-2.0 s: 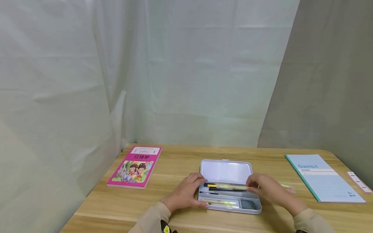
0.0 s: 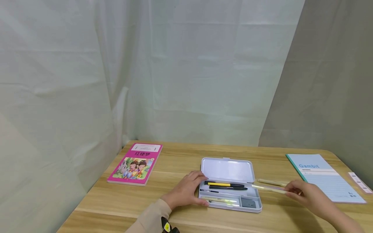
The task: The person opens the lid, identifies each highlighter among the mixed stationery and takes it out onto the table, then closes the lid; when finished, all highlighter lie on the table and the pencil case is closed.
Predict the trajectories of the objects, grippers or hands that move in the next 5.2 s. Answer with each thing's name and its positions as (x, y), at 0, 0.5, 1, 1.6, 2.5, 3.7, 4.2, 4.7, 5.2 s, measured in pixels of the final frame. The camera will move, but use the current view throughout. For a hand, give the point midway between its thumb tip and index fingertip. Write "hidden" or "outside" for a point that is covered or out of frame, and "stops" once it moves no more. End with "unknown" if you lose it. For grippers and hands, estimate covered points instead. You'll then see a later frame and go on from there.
pale yellow highlighter: (272, 190) (280, 193) (280, 194) stops
right hand: (279, 195) (288, 198) (288, 199) (287, 200) (287, 199) (271, 183) (252, 184) (236, 190) (225, 199)

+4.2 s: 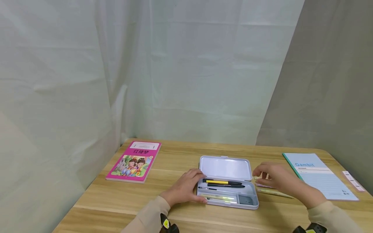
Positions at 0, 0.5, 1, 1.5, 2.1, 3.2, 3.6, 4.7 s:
pale yellow highlighter: (219, 197) (219, 197) (219, 197) (219, 197) (218, 197) (219, 197) (220, 198) (233, 192)
right hand: (249, 181) (234, 188) (223, 196) (221, 200) (219, 203) (220, 203) (221, 200) (234, 195)

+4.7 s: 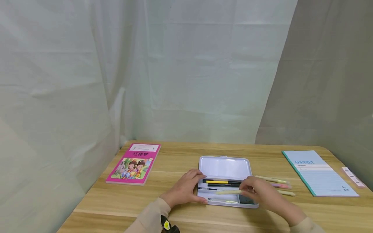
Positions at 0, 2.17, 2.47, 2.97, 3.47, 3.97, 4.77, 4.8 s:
pale yellow highlighter: (233, 192) (275, 194) (276, 195) (278, 196) (278, 197) (278, 198) (284, 200) (284, 200)
right hand: (233, 195) (277, 197) (279, 198) (281, 200) (281, 201) (282, 202) (275, 191) (274, 190)

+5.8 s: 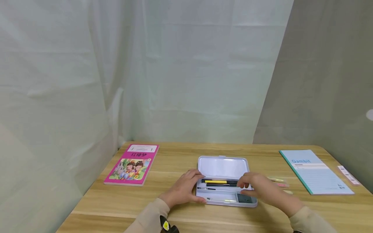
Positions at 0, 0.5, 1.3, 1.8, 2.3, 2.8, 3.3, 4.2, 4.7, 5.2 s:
yellow and white highlighter with black print: (222, 200) (222, 200) (221, 199) (220, 198) (223, 195) (225, 190) (232, 186) (257, 172) (267, 171) (271, 172)
right hand: (233, 192) (227, 197) (224, 200) (224, 199) (226, 194) (233, 190) (243, 186) (265, 174) (273, 174) (278, 174)

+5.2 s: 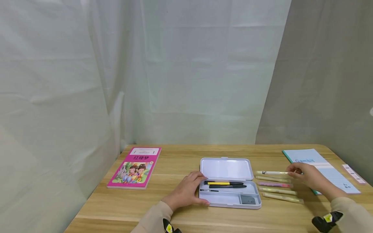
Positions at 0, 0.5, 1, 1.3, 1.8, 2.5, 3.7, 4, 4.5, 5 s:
yellow and white highlighter with black print: (274, 173) (275, 173) (275, 172) (275, 172) (277, 172) (286, 170) stops
left hand: (203, 191) (203, 192) (203, 192) (203, 192) (203, 192) (203, 192) (195, 171) (194, 168) (194, 169) (196, 173)
right hand: (281, 175) (281, 176) (280, 176) (280, 176) (280, 176) (280, 172) (256, 170) (248, 174) (244, 175) (246, 176)

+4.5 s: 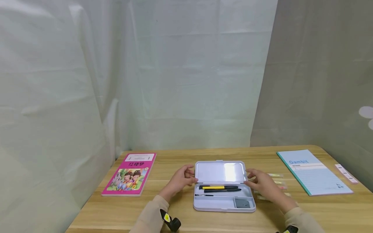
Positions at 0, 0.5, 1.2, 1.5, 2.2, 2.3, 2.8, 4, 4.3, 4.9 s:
white pencil case with hinged lid: (222, 184) (223, 185) (223, 185) (222, 185) (223, 187) (223, 188) (223, 191) (223, 195) stops
left hand: (189, 174) (191, 178) (191, 177) (191, 177) (192, 180) (192, 180) (192, 181) (198, 190) (198, 193) (198, 196)
right hand: (239, 178) (240, 180) (241, 178) (242, 178) (242, 166) (240, 163) (237, 167) (238, 193) (237, 195) (237, 197)

